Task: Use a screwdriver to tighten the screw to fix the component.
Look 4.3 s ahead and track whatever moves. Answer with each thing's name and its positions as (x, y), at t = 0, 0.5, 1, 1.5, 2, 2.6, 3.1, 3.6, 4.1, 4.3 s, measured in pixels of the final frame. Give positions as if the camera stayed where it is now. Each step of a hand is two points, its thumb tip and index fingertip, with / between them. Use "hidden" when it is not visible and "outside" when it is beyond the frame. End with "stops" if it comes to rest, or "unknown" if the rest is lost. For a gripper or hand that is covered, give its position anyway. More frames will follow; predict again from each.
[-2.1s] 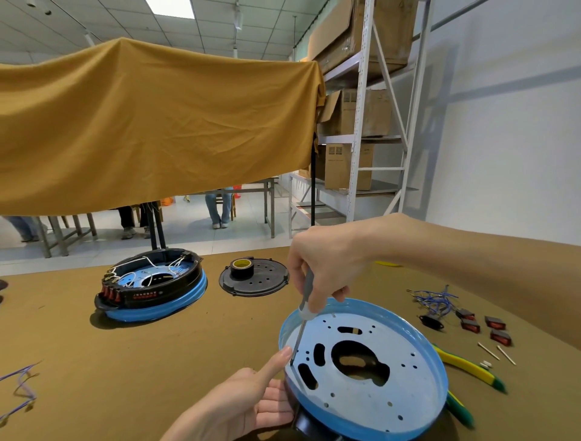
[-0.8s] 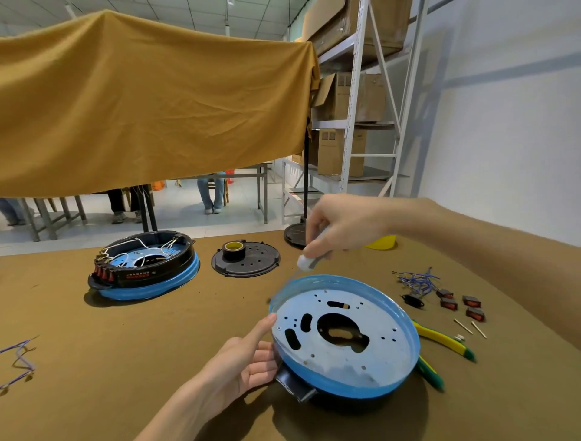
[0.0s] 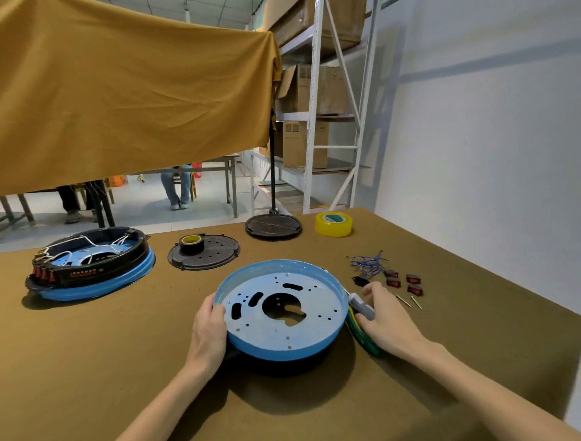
round blue and black housing without wires: (281, 312) (280, 312) (281, 313) (278, 294) (277, 320) (280, 355) (287, 358) stops
left hand: (222, 303)/(232, 292) (223, 294)/(227, 283) (261, 321)/(261, 328) (273, 321)/(263, 311) (227, 260)/(244, 278) (242, 286)/(250, 304) (239, 291)/(252, 292) (236, 291)/(250, 290) (237, 291)/(249, 291) (236, 294)/(242, 289)
right hand: (355, 313)/(361, 296) (401, 301)/(403, 295) (395, 315)/(399, 320) (334, 247)/(328, 251) (303, 226)/(298, 234) (256, 271)/(253, 268) (245, 285)/(238, 282) (248, 289)/(236, 275) (249, 290)/(238, 281) (250, 293)/(240, 295)

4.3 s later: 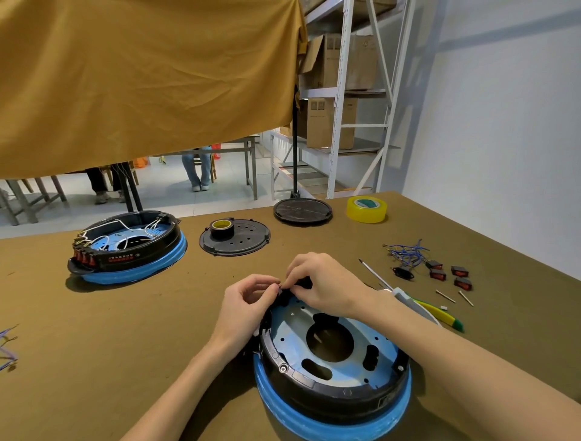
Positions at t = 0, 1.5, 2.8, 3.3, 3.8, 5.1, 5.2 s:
round blue and black housing without wires: (331, 355) (303, 315) (304, 287) (307, 292) (328, 247) (321, 304) (322, 304)
left hand: (277, 286)/(282, 280) (252, 284)/(252, 303) (316, 315)/(307, 292) (328, 338)/(324, 301) (336, 289)/(309, 230) (269, 275)/(275, 297) (269, 275)/(276, 296)
right hand: (292, 285)/(280, 286) (293, 346)/(289, 332) (346, 303)/(374, 252) (343, 301)/(343, 297) (364, 218)/(356, 224) (435, 285)/(439, 295) (421, 264)/(421, 272)

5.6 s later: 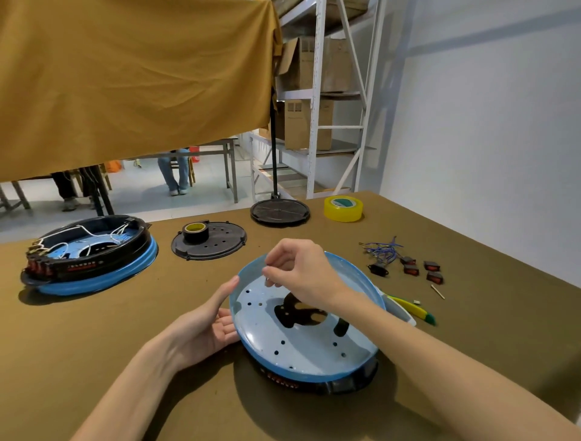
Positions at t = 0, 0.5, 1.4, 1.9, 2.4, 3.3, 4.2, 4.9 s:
left hand: (246, 282)/(251, 303) (246, 283)/(251, 306) (245, 282)/(252, 309) (246, 282)/(253, 309) (246, 283)/(251, 308) (245, 282)/(252, 310) (246, 283)/(252, 310) (241, 293)/(244, 321)
right hand: (266, 268)/(268, 266) (249, 280)/(247, 279) (239, 286)/(244, 278) (245, 286)/(246, 285) (243, 288)/(244, 286) (241, 289)/(243, 287) (243, 287)/(245, 287) (237, 296)/(238, 298)

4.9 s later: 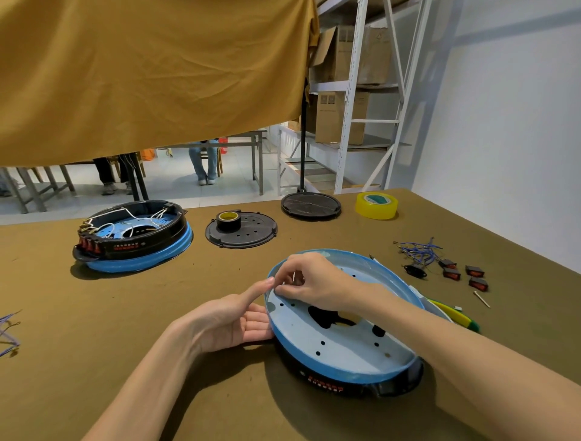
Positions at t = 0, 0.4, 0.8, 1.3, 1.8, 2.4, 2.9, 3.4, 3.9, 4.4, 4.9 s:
round blue and black housing without wires: (345, 321) (344, 321) (343, 320) (318, 309) (319, 309) (323, 310) stops
gray and white screwdriver: (425, 303) (425, 303) (425, 303) (412, 287) (422, 253) (340, 245) (322, 221) (289, 218) (278, 218) (274, 218) (238, 215)
long silver screw: hidden hidden (279, 292) (259, 282) stops
left hand: (278, 284)/(277, 312) (280, 282)/(277, 312) (279, 280)/(276, 311) (263, 276)/(263, 303) (264, 276)/(262, 304) (264, 274)/(267, 303) stops
right hand: (273, 287)/(274, 288) (273, 286)/(274, 286) (275, 270)/(280, 276) (389, 274)/(400, 282) (398, 229)/(398, 240) (336, 255)/(332, 231) (328, 203)/(339, 198) (300, 205)/(312, 193) (291, 204)/(301, 191) (287, 204)/(298, 189) (263, 208)/(261, 190)

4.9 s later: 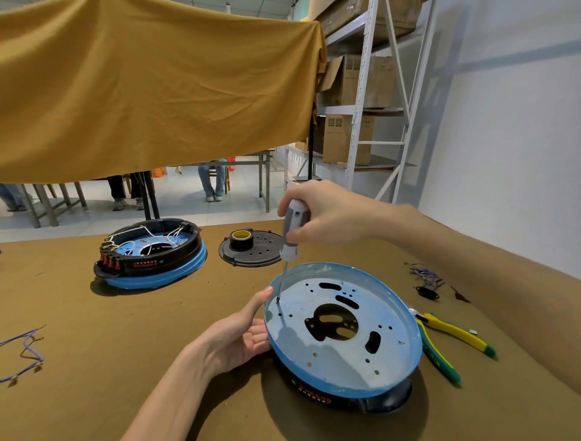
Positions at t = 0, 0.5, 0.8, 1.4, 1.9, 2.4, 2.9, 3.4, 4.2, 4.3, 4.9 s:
right hand: (284, 230)/(281, 213) (281, 224)/(285, 203) (281, 222)/(281, 210) (278, 222)/(283, 208) (277, 228)/(276, 209) (276, 235)/(271, 206) (274, 230)/(287, 226) (273, 234)/(288, 225) (271, 234)/(283, 221) (271, 235)/(283, 220) (285, 233)/(303, 225)

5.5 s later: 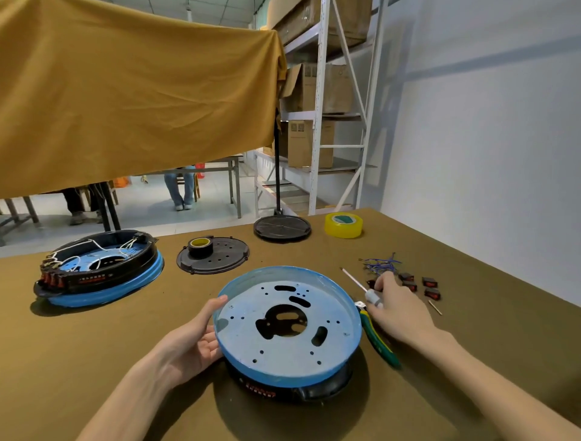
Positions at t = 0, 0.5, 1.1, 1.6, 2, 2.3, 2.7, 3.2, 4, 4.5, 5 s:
round blue and black housing without wires: (287, 329) (285, 327) (284, 327) (289, 321) (292, 323) (292, 323) (292, 315) (284, 274) (296, 367) (302, 374) (302, 375)
gray and white screwdriver: (374, 297) (379, 315) (384, 320) stops
left hand: (236, 307)/(236, 324) (232, 302)/(237, 315) (229, 298)/(231, 307) (227, 295)/(233, 318) (252, 311)/(254, 311) (289, 361)/(277, 343) (295, 371)/(292, 339) (270, 242)/(271, 259) (252, 297)/(260, 312) (255, 302)/(270, 305) (252, 303)/(265, 299)
right hand: (371, 298)/(379, 290) (369, 311)/(371, 298) (428, 300)/(426, 296) (422, 309)/(411, 308) (409, 318)/(405, 319) (405, 306)/(405, 309) (353, 274)/(351, 275) (317, 218)/(316, 214) (275, 281)/(271, 280) (263, 290)/(259, 289) (259, 294)/(256, 294)

